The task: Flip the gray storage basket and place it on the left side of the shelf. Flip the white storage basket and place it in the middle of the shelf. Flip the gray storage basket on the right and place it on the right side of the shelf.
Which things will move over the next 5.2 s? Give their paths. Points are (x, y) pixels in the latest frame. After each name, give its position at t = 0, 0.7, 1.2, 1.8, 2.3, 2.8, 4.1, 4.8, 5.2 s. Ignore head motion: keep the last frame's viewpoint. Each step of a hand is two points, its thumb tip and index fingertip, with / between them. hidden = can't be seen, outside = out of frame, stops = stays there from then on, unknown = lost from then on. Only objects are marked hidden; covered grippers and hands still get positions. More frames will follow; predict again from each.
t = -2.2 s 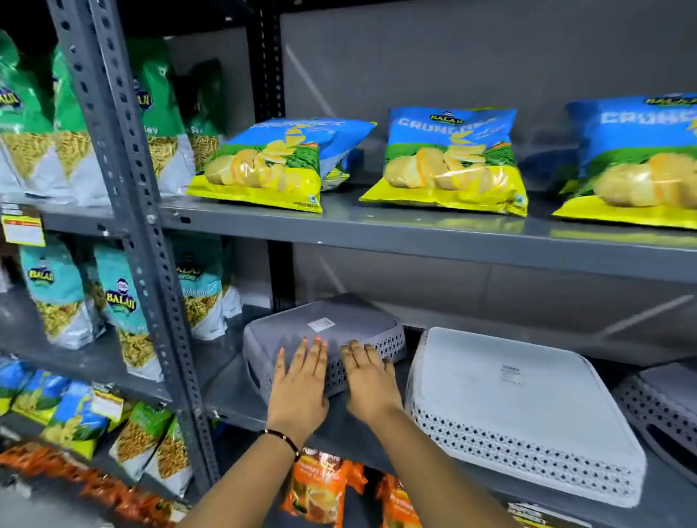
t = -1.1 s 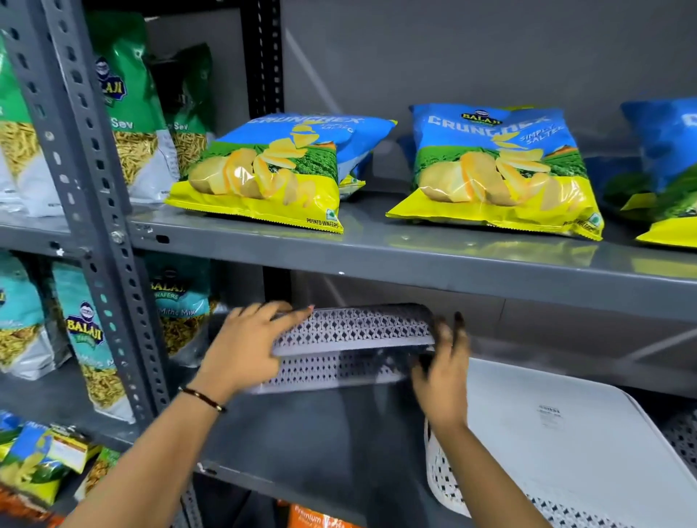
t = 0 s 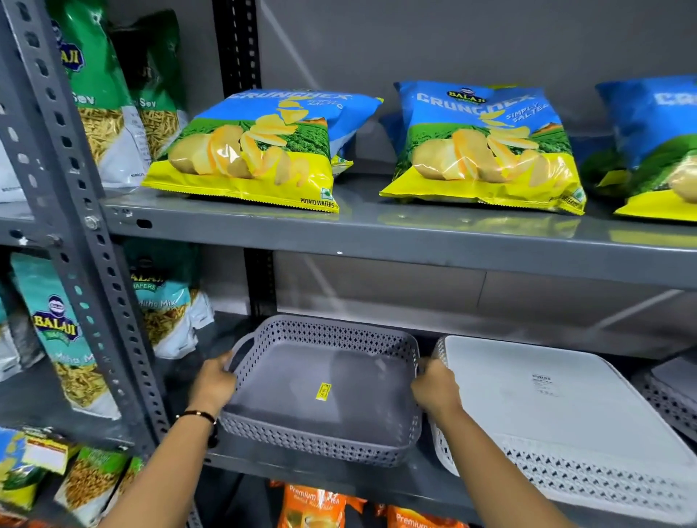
gray perforated storage basket: (321, 390) (318, 388) (453, 371) stops
white perforated storage basket: (558, 422) (558, 422) (551, 420) (561, 425) (621, 369) (571, 408) (550, 420) (535, 418) (535, 418)
gray perforated storage basket: (672, 392) (672, 392) (672, 392) (672, 392) (672, 392) (672, 392) (672, 392) outside outside
left hand: (222, 381)/(232, 352) (287, 351)/(288, 320) (488, 399)/(479, 367) (486, 409)/(449, 392) (482, 322)/(505, 315) (498, 350)/(489, 333) (510, 370)/(497, 352) outside outside
right hand: (420, 379)/(414, 377) (433, 379)/(422, 360) (611, 443)/(606, 420) outside/(689, 429) outside outside/(680, 389) (691, 436)/(660, 388) outside outside

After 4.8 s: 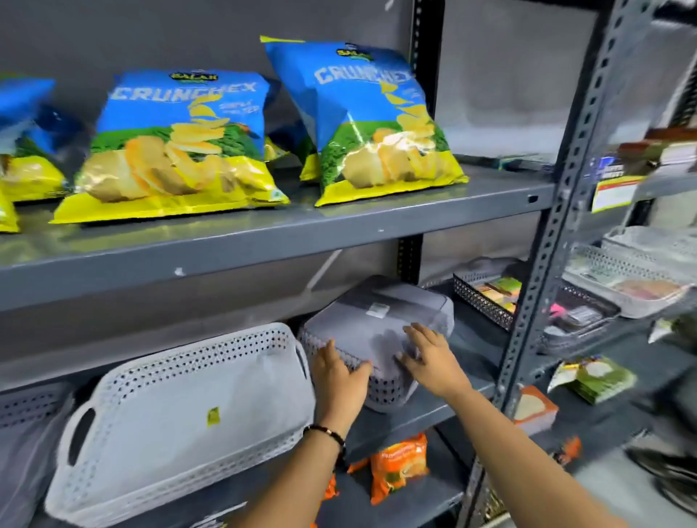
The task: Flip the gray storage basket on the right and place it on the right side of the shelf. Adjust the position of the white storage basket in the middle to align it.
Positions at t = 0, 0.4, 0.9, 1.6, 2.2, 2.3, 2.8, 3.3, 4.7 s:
white perforated storage basket: (196, 419) (196, 419) (196, 419) (196, 419) (196, 419) (196, 419) (196, 419) (196, 419) (209, 413)
gray perforated storage basket: (377, 335) (383, 335) (385, 334) (394, 330) (398, 352) (399, 352) (399, 351) (406, 347) (390, 353)
left hand: (365, 360)/(330, 339) (397, 347)/(340, 348) (393, 341)/(361, 338) (321, 337)/(305, 312) (322, 361)/(319, 346) (322, 357)/(322, 342) (331, 360)/(334, 346) (333, 346)/(341, 332) (86, 427)/(19, 423)
right hand: (400, 354)/(405, 326) (423, 324)/(429, 303) (427, 299)/(446, 286) (456, 280)/(454, 264) (440, 311)/(436, 314) (443, 312)/(433, 308) (446, 316)/(431, 306) (419, 322)/(404, 309) (281, 371)/(282, 328)

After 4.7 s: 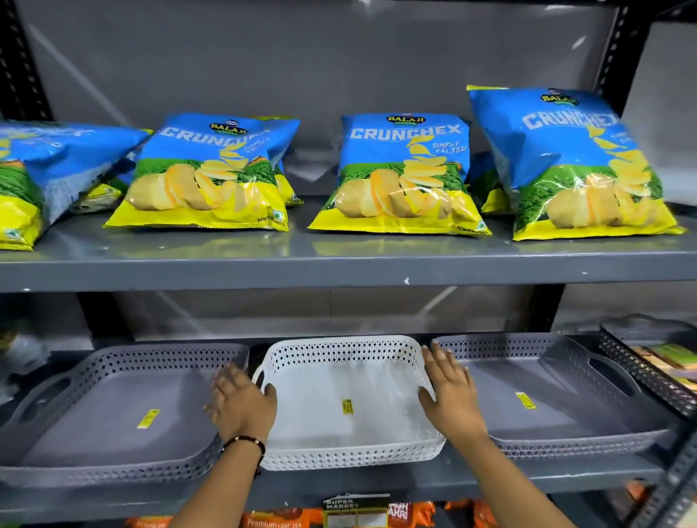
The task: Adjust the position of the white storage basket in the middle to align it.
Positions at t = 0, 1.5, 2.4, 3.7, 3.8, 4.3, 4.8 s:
white perforated storage basket: (347, 403) (350, 402) (349, 408) (350, 413) stops
left hand: (267, 385)/(228, 367) (251, 406)/(260, 377) (247, 413)/(260, 382) (247, 417)/(259, 384) stops
right hand: (421, 384)/(426, 344) (447, 399)/(433, 358) (450, 405)/(436, 364) (454, 410)/(437, 367) stops

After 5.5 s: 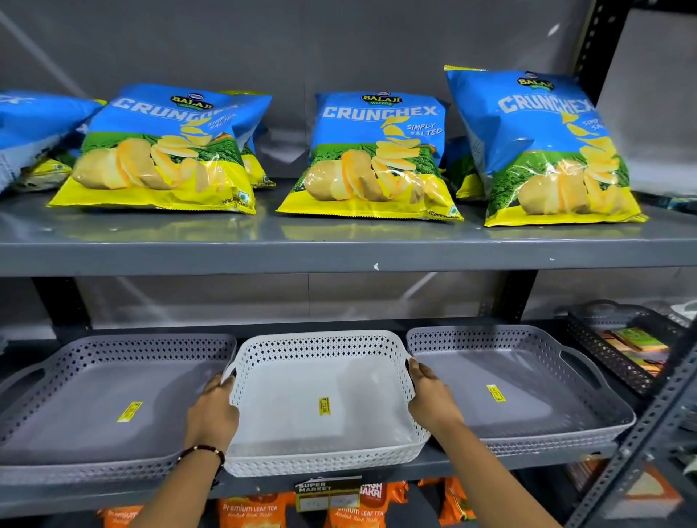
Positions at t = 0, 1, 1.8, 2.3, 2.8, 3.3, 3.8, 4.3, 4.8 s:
left hand: (218, 408)/(231, 372) (217, 410)/(228, 377) (214, 411)/(230, 376) (220, 402)/(232, 377) (223, 398)/(232, 380) (222, 402)/(232, 375) (220, 401)/(232, 376) (218, 399)/(230, 379) (280, 369)/(290, 360)
right hand: (426, 399)/(413, 356) (424, 400)/(413, 358) (424, 399)/(412, 357) (425, 398)/(412, 356) (425, 399)/(412, 356) (424, 399)/(412, 357) (425, 399)/(411, 356) (425, 398)/(411, 356) (362, 366)/(363, 373)

